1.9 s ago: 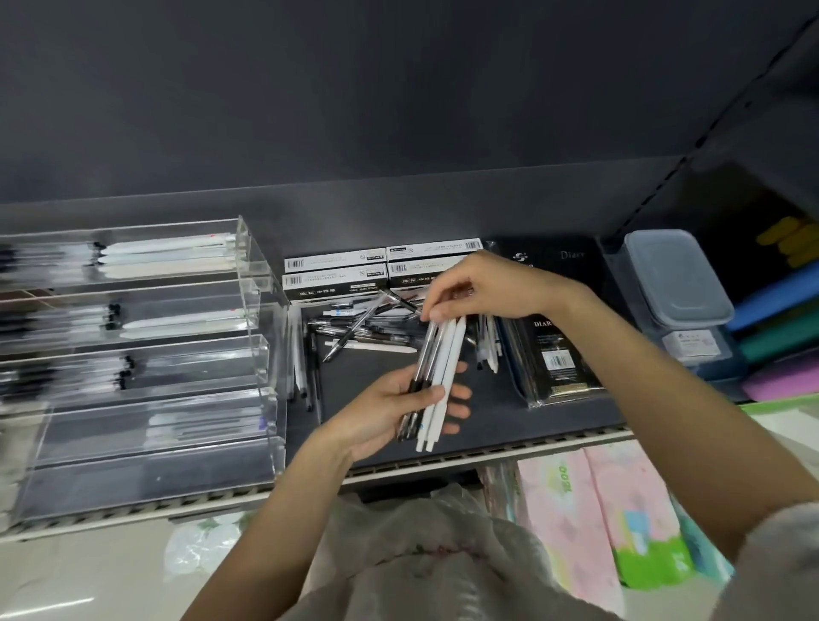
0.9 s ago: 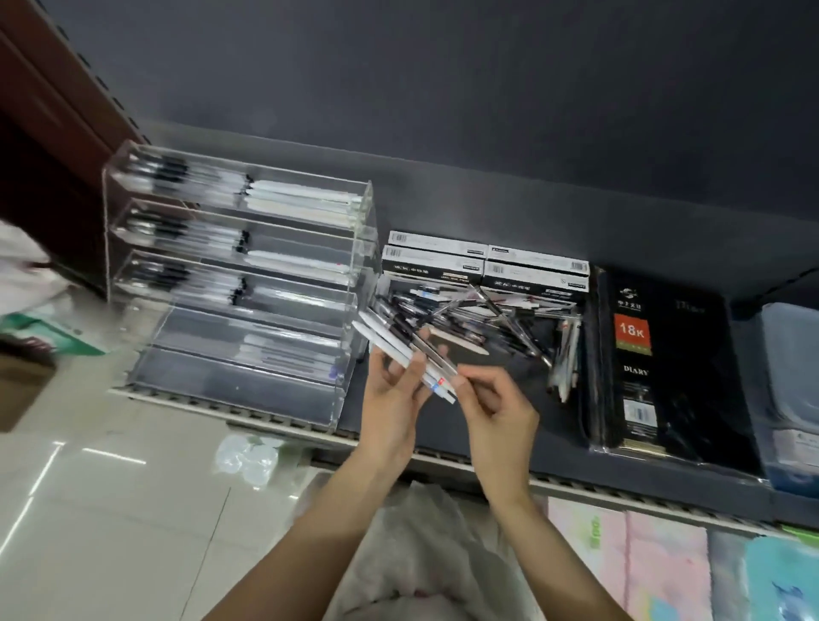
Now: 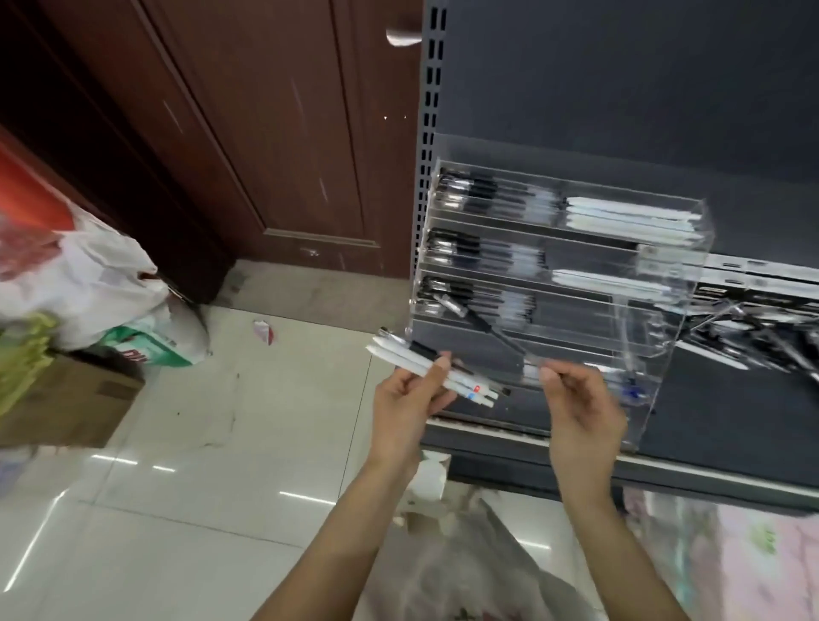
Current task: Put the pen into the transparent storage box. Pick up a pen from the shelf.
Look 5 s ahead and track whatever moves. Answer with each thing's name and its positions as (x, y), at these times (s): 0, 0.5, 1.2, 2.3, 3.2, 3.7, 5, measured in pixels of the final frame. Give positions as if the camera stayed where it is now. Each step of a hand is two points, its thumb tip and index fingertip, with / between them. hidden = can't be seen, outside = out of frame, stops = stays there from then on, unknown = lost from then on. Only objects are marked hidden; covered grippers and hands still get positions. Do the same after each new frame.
black gel pen: (486, 328) (464, 358) hidden (467, 360) stops
black gel pen: (433, 356) (366, 339) (415, 351) (467, 362) stops
white pen: (434, 368) (369, 350) (413, 362) (434, 382) (601, 272) (632, 273) (632, 273)
white pen: (429, 376) (366, 359) (407, 369) (424, 383) (531, 285) (650, 242) (607, 262)
left hand: (444, 361)/(453, 364) (375, 340)/(385, 347) (425, 357)/(432, 360) (448, 377)/(455, 364) (560, 282)/(558, 274) (630, 267)/(629, 274) (738, 392)/(763, 355)
right hand: (543, 372)/(545, 364) (507, 359)/(493, 353) (440, 373)/(436, 362) (460, 402)/(456, 394) (665, 263)/(638, 263) (718, 246)/(716, 240) (795, 476)/(791, 445)

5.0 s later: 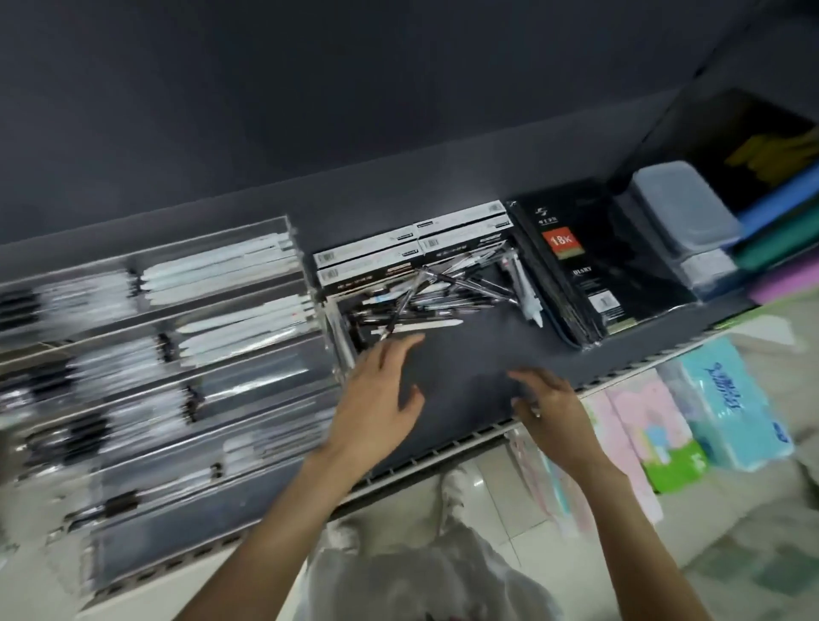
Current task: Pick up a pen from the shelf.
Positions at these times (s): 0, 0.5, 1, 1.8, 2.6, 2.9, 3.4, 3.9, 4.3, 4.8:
white pen: hidden (348, 324) (360, 330) (380, 341) (487, 346) (482, 368) (493, 352) (498, 342) (456, 300) (479, 361)
translucent gray pen: hidden hidden hidden hidden (482, 388) (472, 390) (477, 367) (478, 362) (434, 331) (458, 338)
translucent gray pen: hidden hidden hidden hidden (460, 340) (452, 347) (462, 365) (461, 360) (419, 341) (439, 342)
black gel pen: hidden hidden hidden hidden (458, 361) (459, 366) (469, 362) (469, 360) (428, 338) (454, 347)
black gel pen: hidden hidden hidden hidden (451, 367) (445, 370) (454, 387) (452, 382) (421, 362) (443, 365)
left hand: (416, 382)/(422, 334) (398, 360)/(344, 334) (394, 350)/(360, 344) (386, 361)/(366, 373) (478, 336)/(494, 327) (471, 335)/(486, 333) (487, 364)/(500, 348) (481, 354)/(496, 333) (431, 322)/(433, 294) (469, 334)/(475, 312)
right hand: (519, 407)/(509, 379) (460, 349)/(444, 309) (446, 369)/(440, 335) (441, 354)/(428, 320) (466, 296)/(449, 278) (462, 326)/(449, 304) (473, 308)/(464, 284) (489, 301)/(479, 286) (479, 323)/(499, 326) (473, 288)/(464, 276)

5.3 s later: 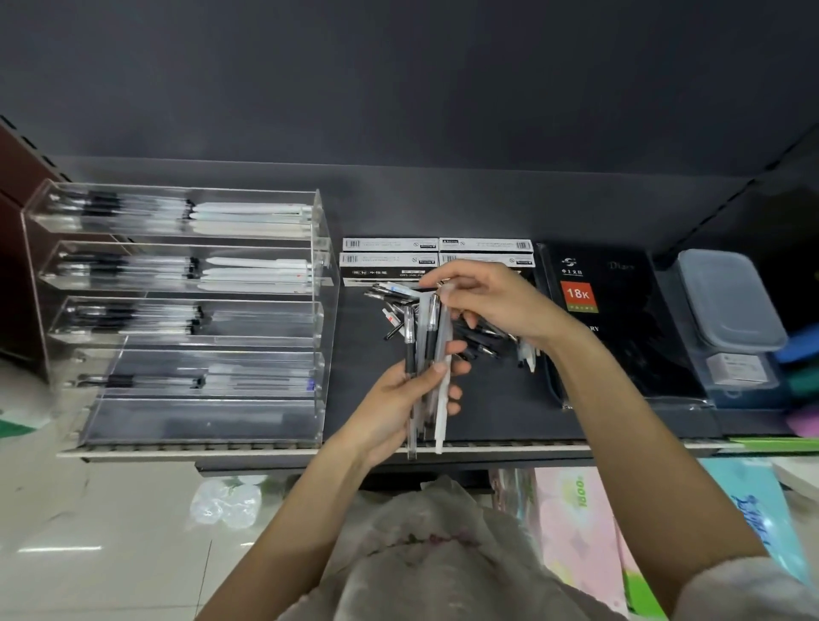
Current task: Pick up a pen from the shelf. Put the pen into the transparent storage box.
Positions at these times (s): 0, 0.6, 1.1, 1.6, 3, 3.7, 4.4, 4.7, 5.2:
white pen: (443, 391) (455, 408) (454, 408) (449, 394) (441, 377) (190, 363) (39, 386) (50, 374) (89, 400)
translucent gray pen: (442, 346) (462, 361) (474, 325) (500, 353) (456, 366) (187, 345) outside (111, 329) (240, 363)
translucent gray pen: (424, 348) (444, 356) (461, 323) (485, 351) (448, 368) (184, 352) (38, 374) (43, 362) (83, 392)
black gel pen: (430, 359) (448, 372) (439, 381) (449, 357) (425, 373) (163, 373) (19, 394) (14, 376) (52, 408)
black gel pen: (411, 382) (424, 394) (422, 391) (427, 383) (422, 381) (157, 382) (11, 403) (11, 384) (46, 415)
left hand: (447, 366)/(465, 347) (462, 383)/(483, 382) (462, 389)/(482, 364) (464, 371)/(485, 358) (444, 357)/(460, 350) (167, 343)/(182, 316) (34, 370)/(59, 347) (42, 355)/(54, 335) (78, 382)/(85, 365)
right hand: (438, 298)/(421, 288) (448, 306)/(444, 307) (481, 267)/(478, 271) (492, 286)/(495, 295) (436, 319)/(442, 307) (214, 386)/(229, 361) (62, 381)/(67, 373) (205, 360)/(190, 353) (318, 372)/(302, 376)

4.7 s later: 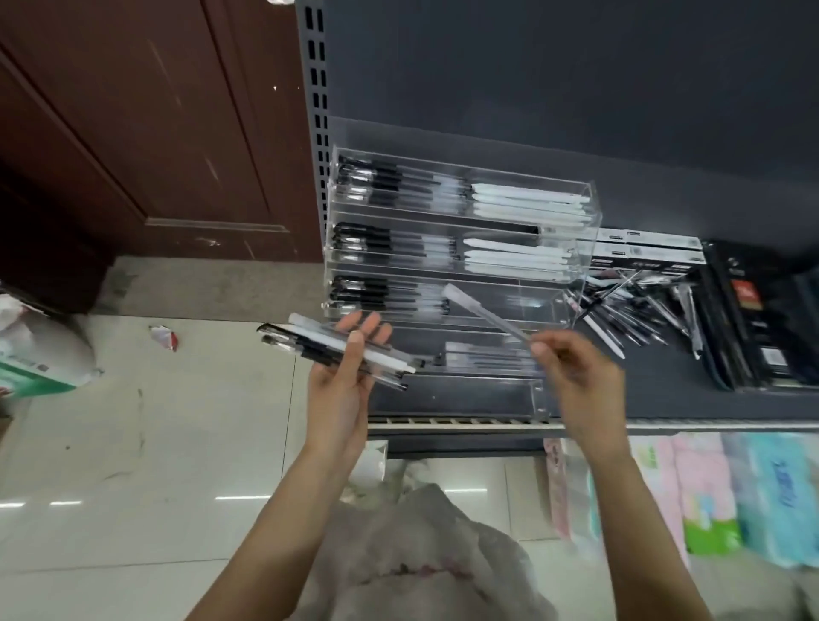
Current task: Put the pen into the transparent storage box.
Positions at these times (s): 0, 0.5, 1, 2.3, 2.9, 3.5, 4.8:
white pen: (361, 352) (382, 378) (407, 393) (398, 405) (519, 272) (517, 253) (517, 253)
translucent gray pen: (490, 316) (502, 345) (498, 350) (498, 350) (498, 350) (498, 350) hidden
translucent gray pen: (352, 339) (385, 369) (410, 386) (490, 344) (504, 343) (504, 343) hidden
black gel pen: (333, 353) (367, 385) (395, 403) (386, 413) (400, 381) (402, 348) (379, 355)
black gel pen: (331, 361) (364, 392) (394, 410) (384, 421) (398, 390) (400, 355) (352, 399)
left hand: (359, 333)/(364, 313) (382, 360)/(387, 344) (410, 375)/(415, 352) (408, 392)/(409, 364) (422, 359)/(421, 330) (423, 330)/(425, 301) (373, 367)/(386, 372)
right hand: (529, 346)/(530, 340) (550, 355)/(545, 359) (539, 369)/(520, 359) (539, 385)/(527, 375) (558, 293)/(553, 284) (540, 255)/(543, 240) (407, 375)/(398, 366)

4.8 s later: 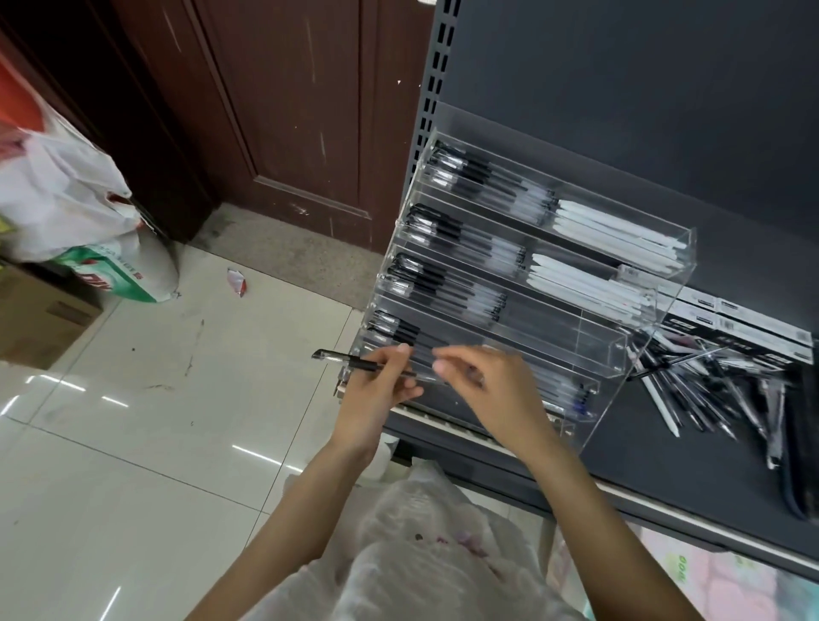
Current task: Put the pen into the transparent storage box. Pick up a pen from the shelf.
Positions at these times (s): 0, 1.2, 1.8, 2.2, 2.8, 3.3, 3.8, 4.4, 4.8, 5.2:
black gel pen: (377, 369) (438, 340) hidden hidden hidden hidden hidden hidden hidden hidden
bunch of black gel pens: hidden hidden (621, 344) (621, 344) (611, 338) (629, 370) (642, 394) (647, 391) (692, 374) (669, 376)
white pen: hidden hidden hidden hidden hidden (738, 382) (737, 407) (745, 404) (794, 392) (798, 391)
left hand: (406, 345)/(418, 356) (416, 348)/(426, 321) (678, 424)/(706, 363) (652, 388)/(673, 333) (656, 362)/(643, 342) (723, 401)/(726, 409) (724, 436)/(725, 431) (741, 380)/(735, 407) (818, 376)/(782, 383) (817, 386)/outside
right hand: (436, 362)/(430, 353) (466, 366)/(459, 344) (712, 484)/(733, 457) (654, 444)/(677, 400) (667, 437)/(672, 412) (772, 394)/(771, 378) (749, 380)/(758, 378) (757, 380)/(766, 388) outside (806, 426)/(814, 424)

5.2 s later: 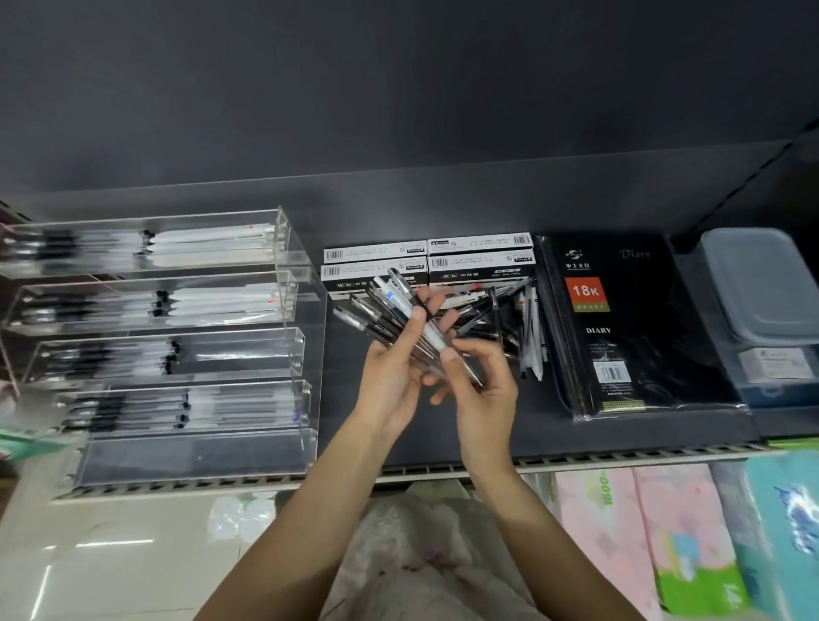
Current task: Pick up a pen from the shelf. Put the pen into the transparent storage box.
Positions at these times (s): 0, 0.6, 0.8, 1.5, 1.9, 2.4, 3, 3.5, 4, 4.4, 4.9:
bunch of black gel pens: (399, 338) (384, 357) (392, 378) (393, 375) (381, 346) (384, 377) (265, 424) (149, 418) (162, 411) (162, 424) (75, 481)
white pen: (418, 321) (398, 357) (406, 375) (466, 271) (403, 323) (371, 320) (209, 378) (189, 359) (237, 370) (213, 377) (174, 388)
black gel pen: hidden hidden hidden (394, 314) (351, 307) (354, 324) (186, 377) (27, 387) (45, 382) (45, 395) (80, 397)
left hand: (423, 310)/(441, 292) (404, 340)/(420, 320) (417, 367)/(437, 349) (420, 359)/(435, 334) (389, 318)/(406, 298) (386, 349)/(402, 329) (224, 410)/(241, 383) (66, 405)/(80, 385) (76, 396)/(90, 374) (64, 401)/(93, 370) outside
right hand: (447, 350)/(452, 345) (438, 346)/(445, 339) (399, 317)/(397, 309) (520, 227)/(524, 227) (438, 366)/(442, 369) (399, 370)/(405, 367) (252, 435)/(242, 427) (217, 376)/(207, 365) (270, 344)/(271, 357) (70, 396)/(73, 392) (131, 414)/(121, 409)

